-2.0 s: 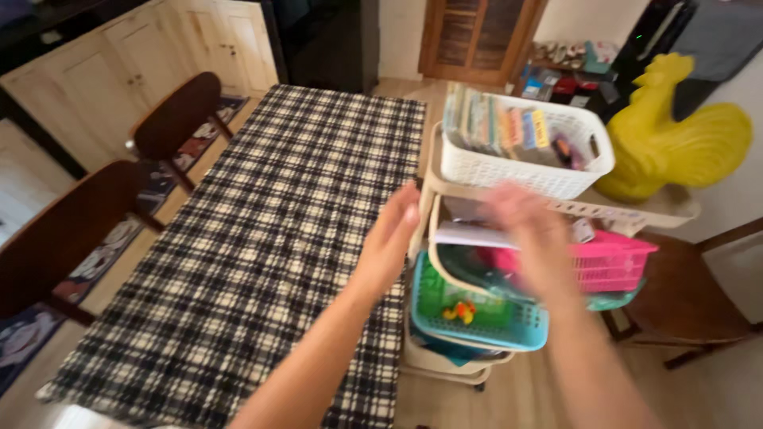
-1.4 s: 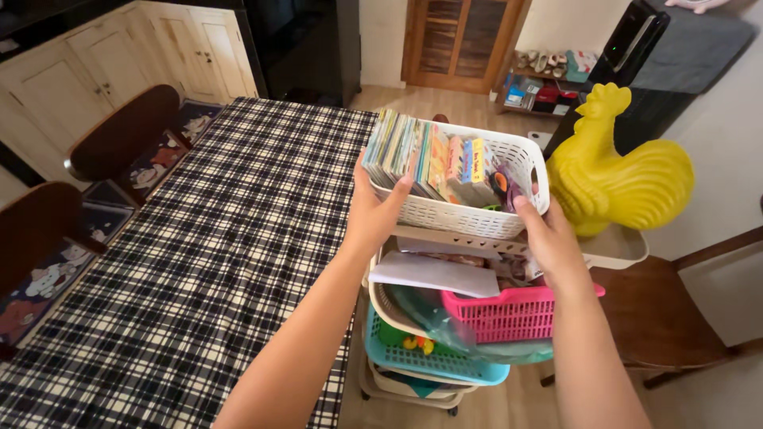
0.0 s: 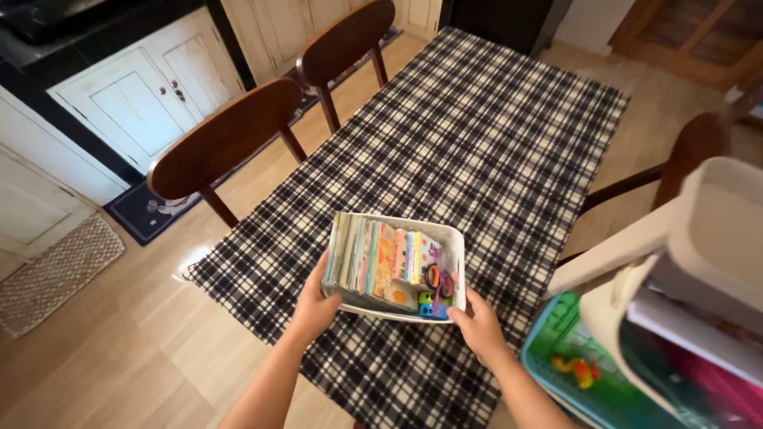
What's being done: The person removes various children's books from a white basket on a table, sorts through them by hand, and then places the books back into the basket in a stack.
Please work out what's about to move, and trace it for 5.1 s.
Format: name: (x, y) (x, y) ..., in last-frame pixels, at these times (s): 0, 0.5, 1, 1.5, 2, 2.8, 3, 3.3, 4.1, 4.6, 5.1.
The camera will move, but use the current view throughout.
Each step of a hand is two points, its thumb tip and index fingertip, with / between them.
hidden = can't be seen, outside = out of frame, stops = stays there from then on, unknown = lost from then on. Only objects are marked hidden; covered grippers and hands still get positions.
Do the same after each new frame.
white plastic basket: (396, 271) (389, 284) (386, 289) (386, 289) (386, 289) (386, 289) (386, 289) (406, 277) (428, 274) (399, 226) (333, 232)
stack of thin picture books: (365, 259) (352, 268) (365, 262) (361, 277) (360, 222) (404, 189) (401, 195) stops
bunch of small board books: (416, 257) (402, 273) (407, 264) (413, 265) (453, 228) (470, 222) (478, 226) stops
orange and purple scissors: (439, 281) (422, 298) (443, 290) (463, 282) (481, 276) (495, 250) (498, 243) stops
yellow pen: hidden hidden hidden hidden (385, 314) (385, 314) (385, 314) (395, 294) (406, 280) (414, 271) (414, 271)
small green toy: (426, 298) (413, 315) (419, 316) (419, 316) (419, 316) (419, 316) (419, 316) (441, 292) (440, 300) (439, 307) (437, 316)
small blue toy: (433, 311) (417, 327) (418, 328) (418, 328) (418, 328) (418, 328) (418, 328) (434, 304) (437, 293) (439, 285) hidden
light blue pencil with round topper: hidden hidden hidden hidden (364, 325) (364, 325) (364, 325) (377, 299) (386, 290) (393, 284) (393, 284)
left hand: (336, 296)/(327, 251) (349, 272)/(320, 263) (384, 291)/(340, 254) (366, 292)/(321, 248) (350, 238)/(305, 200) (377, 215)/(362, 193) (331, 271)/(314, 260) (343, 287)/(338, 268) (368, 284)/(357, 255) (334, 259)/(320, 217) (284, 282)/(268, 253)
right hand: (451, 311)/(455, 281) (438, 291)/(460, 282) (387, 277)/(428, 238) (397, 285)/(428, 239) (454, 227)/(475, 196) (449, 225)/(463, 196) (450, 263)/(462, 270) (461, 300)/(459, 287) (473, 294)/(477, 282) (468, 243)/(477, 220) (406, 287)/(419, 249)

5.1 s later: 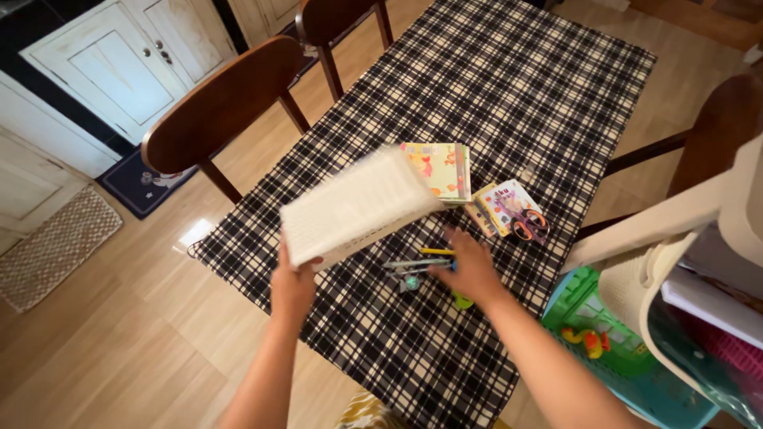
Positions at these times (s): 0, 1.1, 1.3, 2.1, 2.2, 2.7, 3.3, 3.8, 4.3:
white plastic basket: (358, 209) (348, 263) (351, 274) (321, 257) stops
stack of thin picture books: (435, 172) (435, 172) (435, 172) (428, 174) (425, 174) (424, 171) (430, 151) (463, 284) (446, 307)
yellow pen: (436, 251) (443, 213) (454, 209) stops
small green toy: (463, 299) (481, 270) stops
small blue toy: hidden (459, 236) (477, 242) stops
light blue pencil with round topper: (415, 265) (433, 225) (431, 227) (424, 235) stops
left hand: (303, 258)/(287, 226) (295, 300)/(309, 307) (285, 294)/(297, 313) (291, 214)/(260, 212) (325, 174)/(308, 171) (408, 159)/(369, 186) (413, 155)/(400, 160) (447, 309)/(430, 296) (423, 333)/(408, 313)
right hand: (431, 268)/(447, 228) (450, 236)/(455, 219) (429, 233)/(420, 222) (450, 172)/(450, 175) (445, 173)/(449, 177) (445, 160)/(433, 173) (449, 165)/(441, 162) (487, 298)/(484, 284) (436, 195)/(421, 180)

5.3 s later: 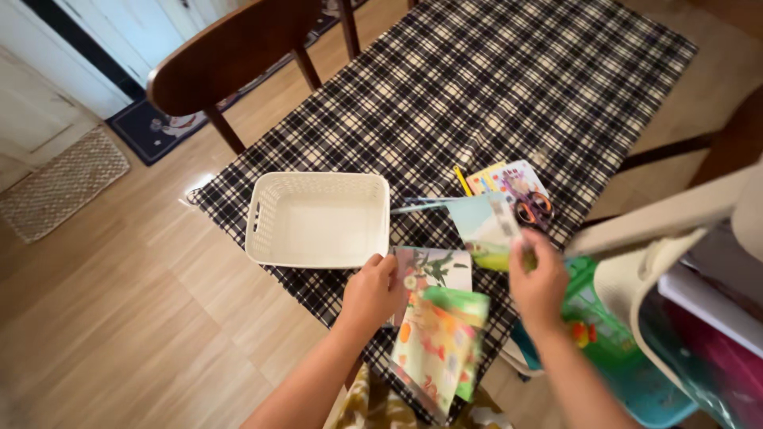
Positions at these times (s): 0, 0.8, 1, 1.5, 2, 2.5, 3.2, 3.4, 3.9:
light blue Go to the Zoo book: (489, 229) (452, 270) (450, 289) (461, 281) (388, 283) hidden hidden hidden hidden
yellow-orange picture book: (429, 352) (391, 284) (387, 284) (386, 278) (375, 241) (347, 241) (292, 229) (322, 241) hidden
green Fruit Party book: (465, 328) (465, 328) (465, 328) (465, 328) (449, 364) (371, 290) (325, 270) (344, 289) (278, 266)
Music Party book: (432, 273) (432, 273) (432, 273) (432, 273) (432, 273) (432, 273) (447, 284) (441, 324) (337, 269)
left hand: (401, 282)/(396, 278) (443, 340)/(425, 295) (425, 325)/(418, 295) (372, 279)/(386, 267) (372, 279)/(373, 266) (360, 274)/(360, 269) (319, 256)/(320, 249) (343, 269)/(345, 265) (323, 270)/(326, 265)
right hand: (514, 244)/(520, 235) (454, 281)/(482, 251) (468, 286)/(482, 270) (491, 293)/(490, 278) (481, 357)/(483, 343) (452, 279)/(471, 267) (489, 298)/(493, 289) (496, 292)/(499, 296) (441, 264)/(461, 235)

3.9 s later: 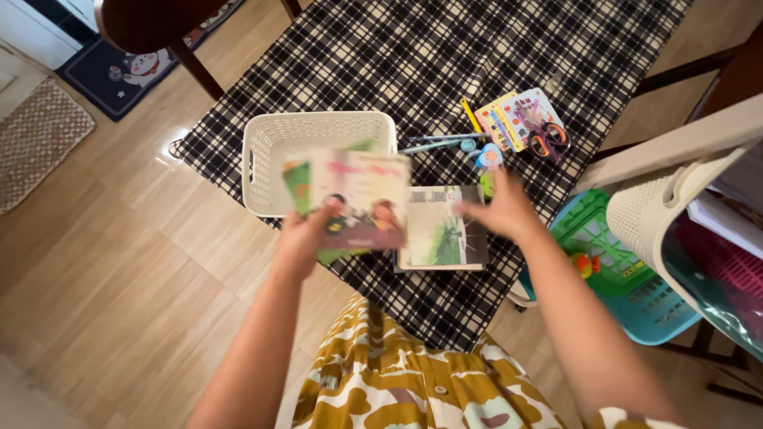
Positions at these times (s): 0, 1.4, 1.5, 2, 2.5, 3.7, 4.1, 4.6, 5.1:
cream picture book with red title: (439, 226) (367, 189) (354, 185) hidden hidden hidden hidden hidden hidden
Where Is Your Bag book: hidden (423, 196) (413, 193) (393, 197) (336, 178) hidden hidden hidden hidden
green and cream Toys book: hidden hidden hidden (442, 254) (449, 216) (348, 195) (345, 220) (316, 228) hidden
teal coloring book: hidden hidden hidden hidden (420, 245) (435, 150) (380, 201) (364, 185) hidden
gray picture book: hidden hidden hidden hidden hidden hidden (405, 185) (479, 151) (378, 210)
left hand: (338, 208)/(339, 203) (363, 193)/(367, 189) (367, 198)/(367, 194) (374, 210)/(369, 198) (318, 189)/(314, 176) (318, 183)/(325, 181) (334, 193)/(339, 187) (318, 193)/(319, 180) (352, 211)/(351, 196)
right hand: (460, 194)/(480, 162) (401, 203)/(390, 189) (378, 198)/(370, 167) (430, 190)/(433, 176) (471, 201)/(477, 190) (494, 178)/(491, 149) (457, 210)/(453, 204) (515, 165)/(515, 161) (371, 168)/(375, 137)

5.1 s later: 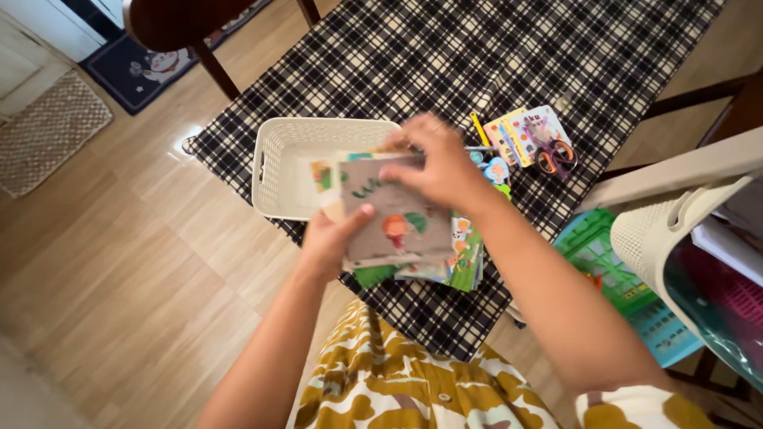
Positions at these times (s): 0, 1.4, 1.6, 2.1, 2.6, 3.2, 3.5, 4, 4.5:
blue Ball Games book: (459, 256) (359, 194) (360, 191) (389, 135) (386, 143) hidden hidden hidden hidden
teal and yellow Long book: hidden (469, 229) (524, 170) (354, 178) (353, 185) hidden hidden hidden hidden
blue Cities book: hidden hidden (463, 238) (458, 233) (499, 164) (462, 212) (475, 228) (381, 167) (308, 149)
purple and red picture book: hidden hidden hidden hidden (481, 243) (481, 243) (481, 243) (481, 243) (455, 236)
left hand: (371, 210)/(370, 196) (329, 199)/(326, 187) (330, 198)/(331, 191) (349, 193)/(339, 183) (347, 198)/(339, 188) (427, 228)/(420, 211) (479, 245)/(428, 184) (357, 179)/(340, 164) (299, 177)/(280, 166)
right hand: (393, 169)/(399, 140) (495, 220)/(508, 205) (537, 199)/(539, 185) (471, 228)/(499, 197) (524, 195)/(524, 194) (486, 228)/(489, 202) (482, 237)/(494, 215) (467, 186)/(480, 156) (478, 223)/(481, 212)

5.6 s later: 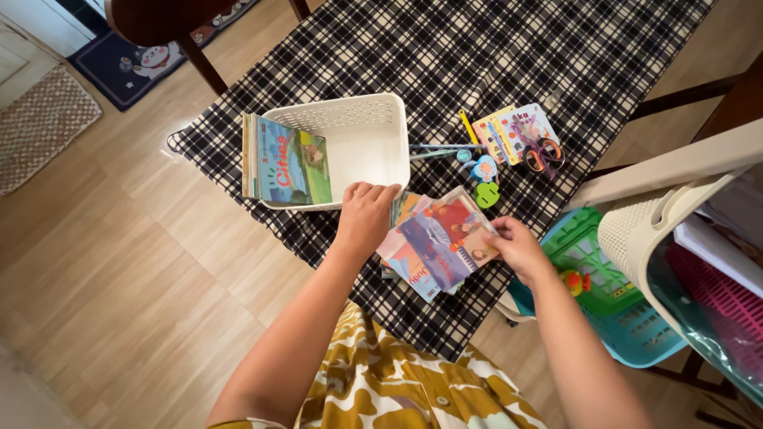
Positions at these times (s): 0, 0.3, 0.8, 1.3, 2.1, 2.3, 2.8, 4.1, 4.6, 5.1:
purple and red picture book: (448, 237) (483, 218) (520, 222) (513, 210) (557, 209) (528, 245) (492, 273) (439, 265) (349, 302) (335, 289)
pink Little Judy book: (411, 256) (411, 256) (429, 212) (453, 217) hidden hidden hidden hidden hidden hidden
Teddy Bear book: hidden hidden (463, 252) (463, 252) (463, 252) (463, 252) (474, 233) (450, 213) (350, 247) (320, 243)
Tableware book: hidden hidden hidden hidden hidden hidden hidden hidden (461, 235) (425, 279)
left hand: (384, 202)/(397, 187) (375, 207)/(382, 181) (400, 250)/(394, 240) (420, 220)/(428, 206) (433, 243)/(446, 203) (429, 242)/(436, 202) (434, 239)/(429, 203) (406, 242)/(413, 240) (335, 266)/(344, 267) (346, 245)/(357, 248)
right hand: (485, 235)/(488, 228) (516, 228)/(516, 218) (524, 257)/(514, 244) (513, 240)/(517, 218) (542, 246)/(539, 225) (520, 273)/(518, 260) (495, 295)/(487, 287) (452, 260)/(458, 227) (477, 255)/(480, 244) (447, 279)/(444, 269)

